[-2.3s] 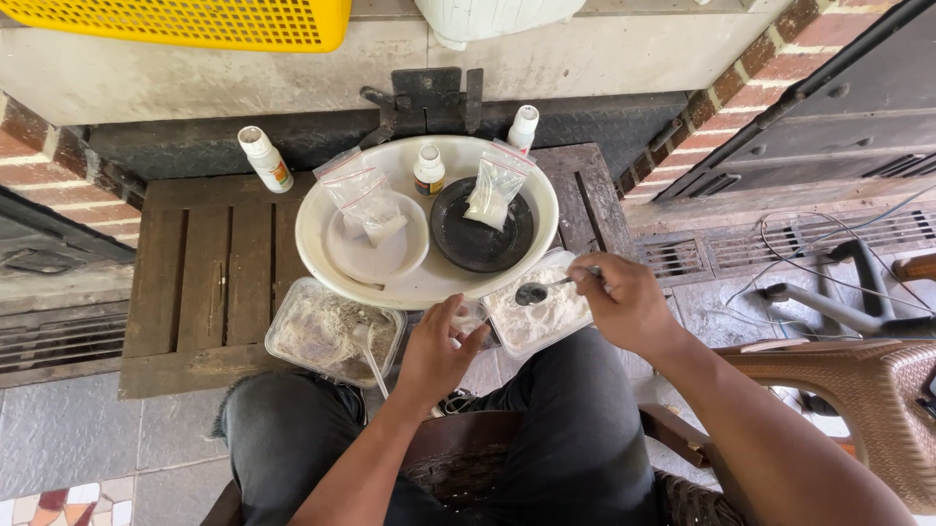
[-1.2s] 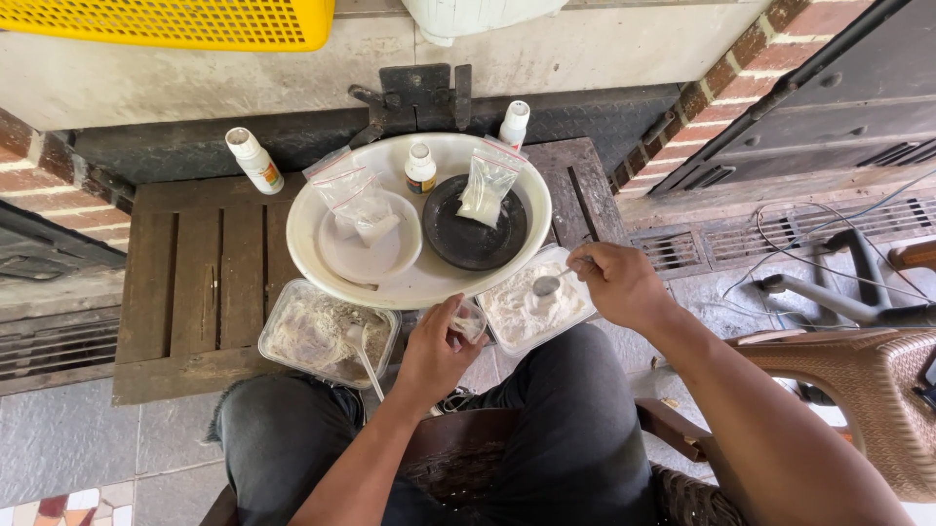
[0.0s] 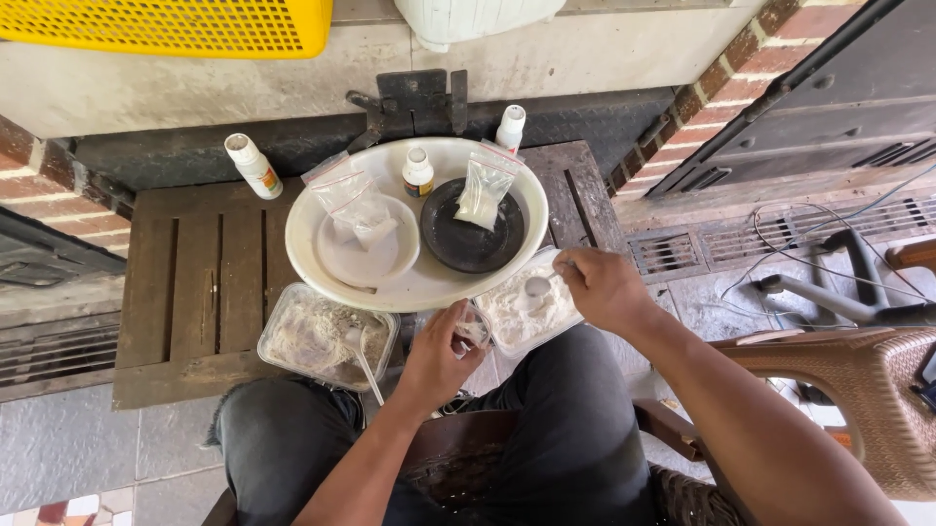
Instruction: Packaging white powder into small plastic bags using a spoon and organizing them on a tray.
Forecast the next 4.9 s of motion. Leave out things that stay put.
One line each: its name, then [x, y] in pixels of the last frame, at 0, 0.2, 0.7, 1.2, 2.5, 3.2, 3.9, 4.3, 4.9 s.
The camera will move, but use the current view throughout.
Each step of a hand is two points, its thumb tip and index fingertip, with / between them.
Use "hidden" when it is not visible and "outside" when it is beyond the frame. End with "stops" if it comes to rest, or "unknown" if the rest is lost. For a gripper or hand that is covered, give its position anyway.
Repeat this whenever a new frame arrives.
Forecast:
metal spoon: [553, 276] [552, 279] [563, 269] [569, 265] [564, 270] [579, 264] [511, 312] [543, 285] [533, 287]
right hand: [561, 264]/[560, 258] [559, 269]/[557, 263] [571, 265]/[570, 259] [580, 255]/[580, 249] [576, 260]/[573, 257] [605, 239]/[598, 248] [530, 303]/[518, 308] [562, 274]/[556, 272] [538, 290]/[534, 283]

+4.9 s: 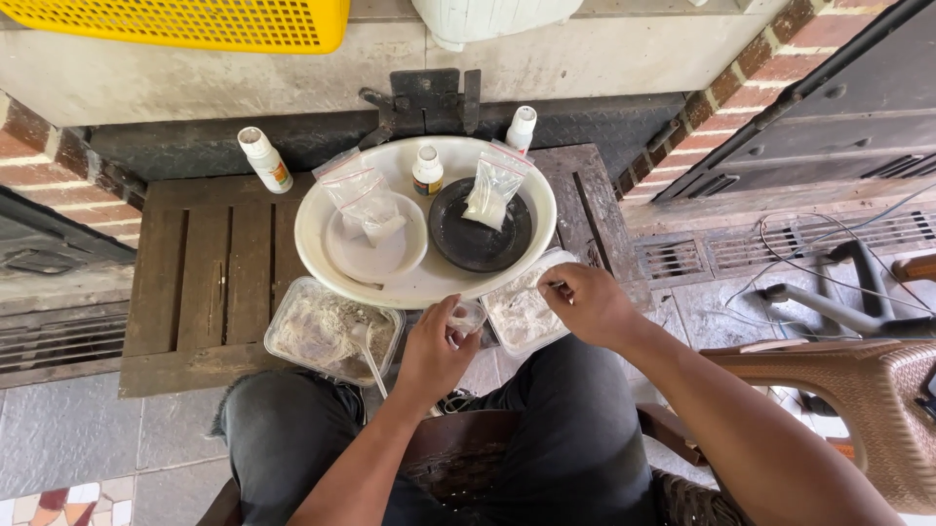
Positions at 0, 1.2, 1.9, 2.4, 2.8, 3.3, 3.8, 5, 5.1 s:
metal spoon: [540, 288] [523, 311] [519, 305] [526, 296] [526, 296] [521, 302] [514, 300] stops
right hand: [545, 291]/[541, 284] [537, 316]/[530, 310] [542, 311]/[529, 306] [548, 301]/[538, 296] [545, 304]/[538, 296] [532, 302]/[534, 300] [532, 303]/[543, 310] [528, 299]/[529, 296] [527, 298]/[527, 294]

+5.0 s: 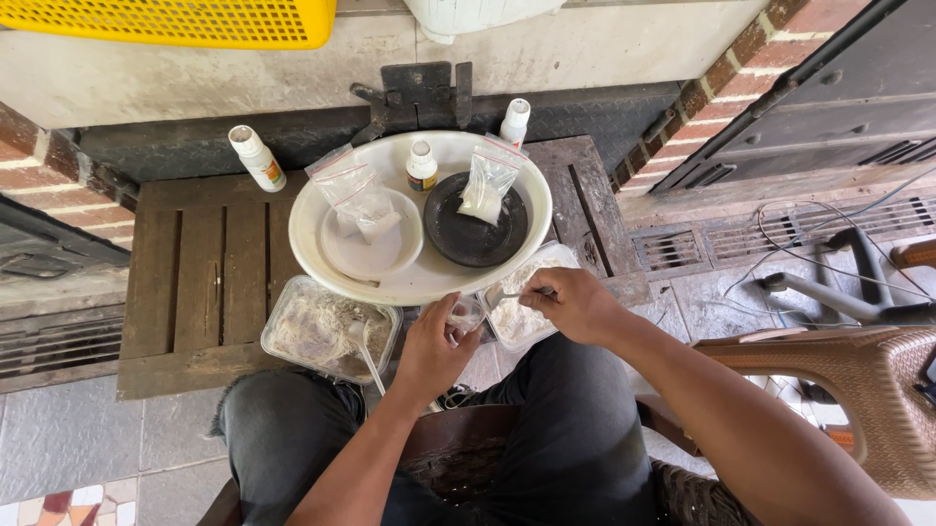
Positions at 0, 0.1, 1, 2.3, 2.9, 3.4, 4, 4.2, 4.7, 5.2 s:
metal spoon: [515, 295] [513, 291] [528, 281] [559, 269] [561, 268] [580, 261] [516, 303] [559, 272] [548, 271] [556, 271]
small clear plastic cup: [465, 314] [467, 315] [467, 317] [473, 321] [485, 308] [477, 318] [482, 320] [472, 315] [473, 314] [481, 321]
left hand: [477, 333]/[459, 297] [477, 334]/[458, 298] [479, 335]/[461, 299] [489, 343]/[467, 303] [499, 328]/[475, 289] [493, 333]/[469, 295] [495, 334]/[473, 297] [486, 328]/[462, 294] [490, 329]/[468, 295] [495, 335]/[475, 299]
right hand: [524, 294]/[525, 292] [523, 293]/[523, 290] [538, 273]/[539, 270] [568, 255]/[571, 257] [576, 247]/[578, 252] [615, 232]/[600, 251] [533, 294]/[532, 298] [590, 250]/[586, 267] [568, 255]/[568, 260] [574, 256]/[572, 266]

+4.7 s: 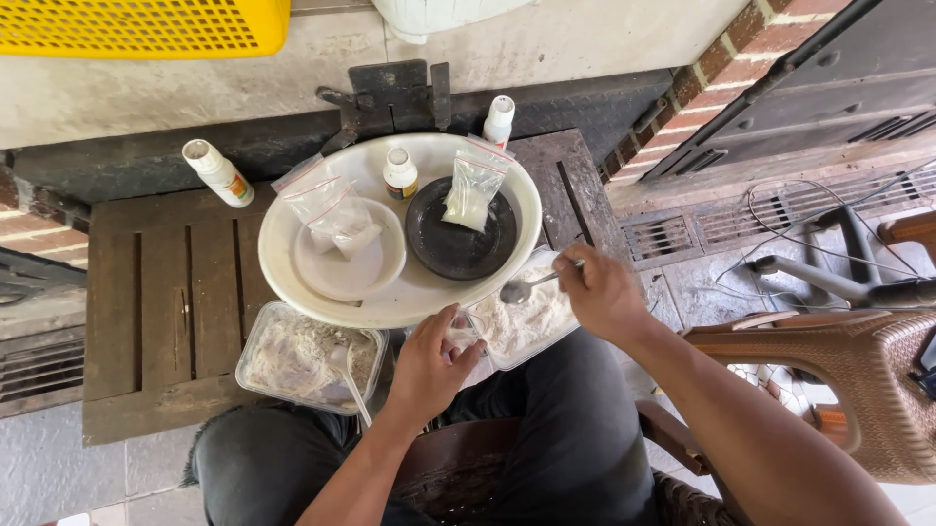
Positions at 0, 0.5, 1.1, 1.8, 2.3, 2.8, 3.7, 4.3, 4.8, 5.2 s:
metal spoon: [540, 281] [549, 280] [557, 276] [558, 280] [556, 282] [569, 274] [506, 330] [534, 290] [521, 299] [505, 310]
small clear plastic cup: [464, 330] [472, 337] [475, 340] [474, 340] [476, 339] [479, 336] [481, 339] [463, 334] stops
right hand: [561, 264]/[561, 268] [568, 264]/[565, 273] [572, 260]/[573, 264] [572, 260]/[573, 264] [573, 259]/[571, 272] [591, 246]/[588, 264] [529, 319]/[526, 329] [553, 284]/[551, 289] [534, 294]/[533, 295] [525, 312]/[519, 310]

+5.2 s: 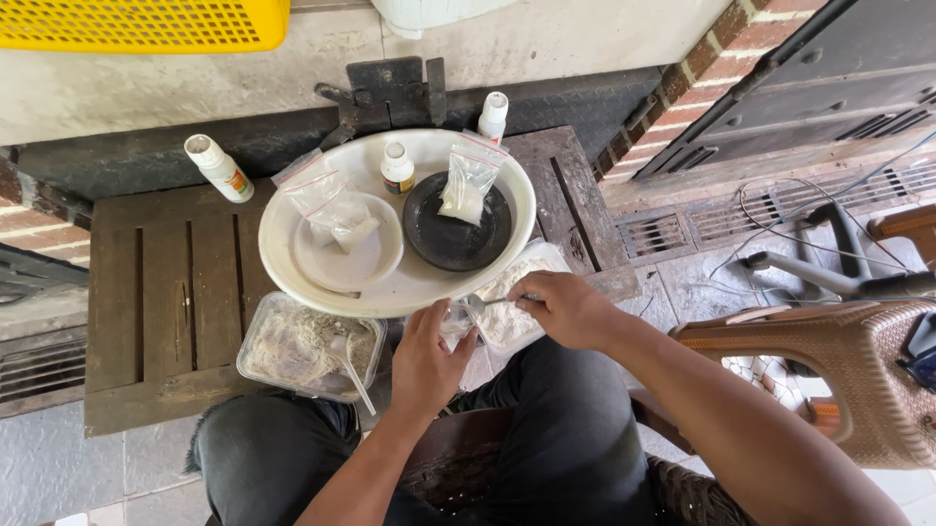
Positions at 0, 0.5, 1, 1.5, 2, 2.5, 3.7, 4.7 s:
metal spoon: [502, 300] [510, 293] [527, 285] [559, 255] [559, 260] [559, 266] [566, 265] [567, 262]
right hand: [521, 300]/[515, 300] [519, 301]/[518, 293] [533, 285]/[536, 283] [568, 249]/[572, 249] [565, 247]/[569, 252] [566, 256]/[570, 265] [581, 241]/[585, 251] [585, 234]/[587, 247]

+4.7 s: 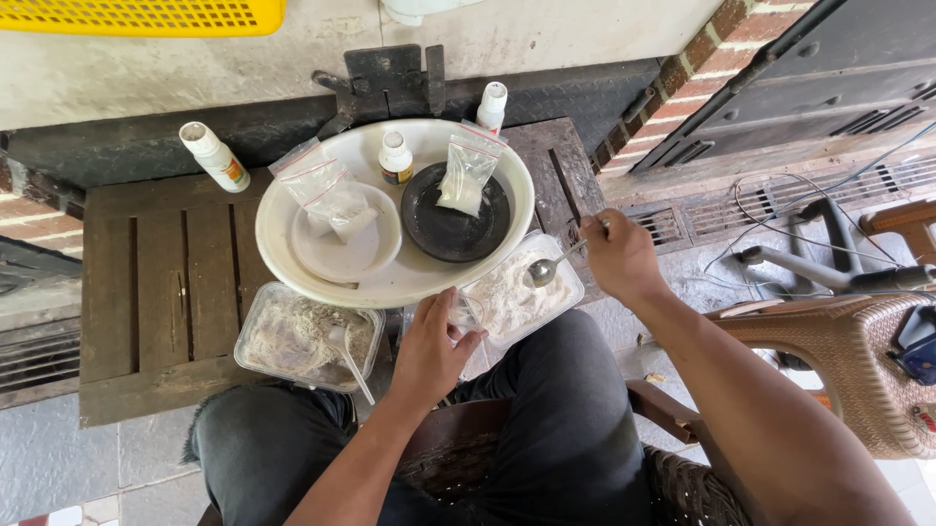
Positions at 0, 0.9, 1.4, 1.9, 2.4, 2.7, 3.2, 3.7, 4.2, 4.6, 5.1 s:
metal spoon: [566, 253] [511, 287] [550, 265] [548, 258] [544, 260] [553, 255] [554, 252] [548, 259] [545, 263] [560, 252] [545, 272]
right hand: [585, 225]/[586, 238] [537, 264]/[532, 279] [573, 247]/[572, 254] [560, 248]/[563, 250] [559, 246]/[559, 253] [571, 237]/[574, 243] [571, 236]/[571, 244] [565, 243]/[566, 248] [562, 247]/[564, 252] [584, 231]/[582, 243] [581, 242]/[569, 259]

